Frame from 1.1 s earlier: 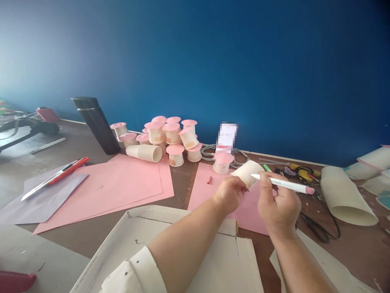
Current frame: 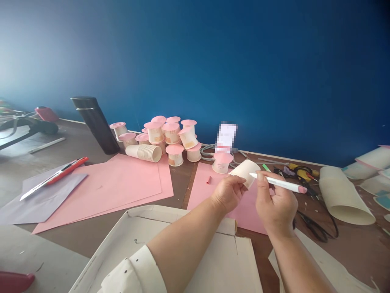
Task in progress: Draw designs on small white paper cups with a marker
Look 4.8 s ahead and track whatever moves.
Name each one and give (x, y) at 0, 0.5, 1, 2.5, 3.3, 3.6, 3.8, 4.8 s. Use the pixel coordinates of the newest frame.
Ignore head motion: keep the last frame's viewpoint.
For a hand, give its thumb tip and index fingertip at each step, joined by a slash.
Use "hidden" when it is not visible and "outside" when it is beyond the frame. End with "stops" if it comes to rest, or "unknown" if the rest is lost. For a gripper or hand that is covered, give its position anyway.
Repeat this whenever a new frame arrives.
small white paper cup: (246, 173) (247, 173) (245, 171) (267, 179) (244, 169) stops
white marker with pink end: (278, 182) (279, 182) (287, 184) hidden (288, 182) (283, 185) (281, 185) (283, 181)
left hand: (246, 179)/(248, 168) (246, 181)/(248, 170) (243, 178)/(245, 168) (270, 195)/(271, 187) (234, 168)/(240, 166) (242, 169)/(248, 167) (247, 172)/(254, 175) (245, 172)/(254, 176)
right hand: (260, 177)/(258, 173) (261, 177)/(258, 173) (267, 177)/(264, 172) (287, 168)/(268, 168) (275, 174)/(273, 166) (264, 177)/(264, 169) (261, 177)/(262, 171) (262, 176)/(261, 173)

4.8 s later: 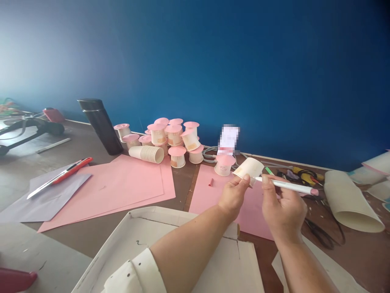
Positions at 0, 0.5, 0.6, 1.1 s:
left hand: (248, 175)/(257, 179) (241, 171)/(247, 168) stops

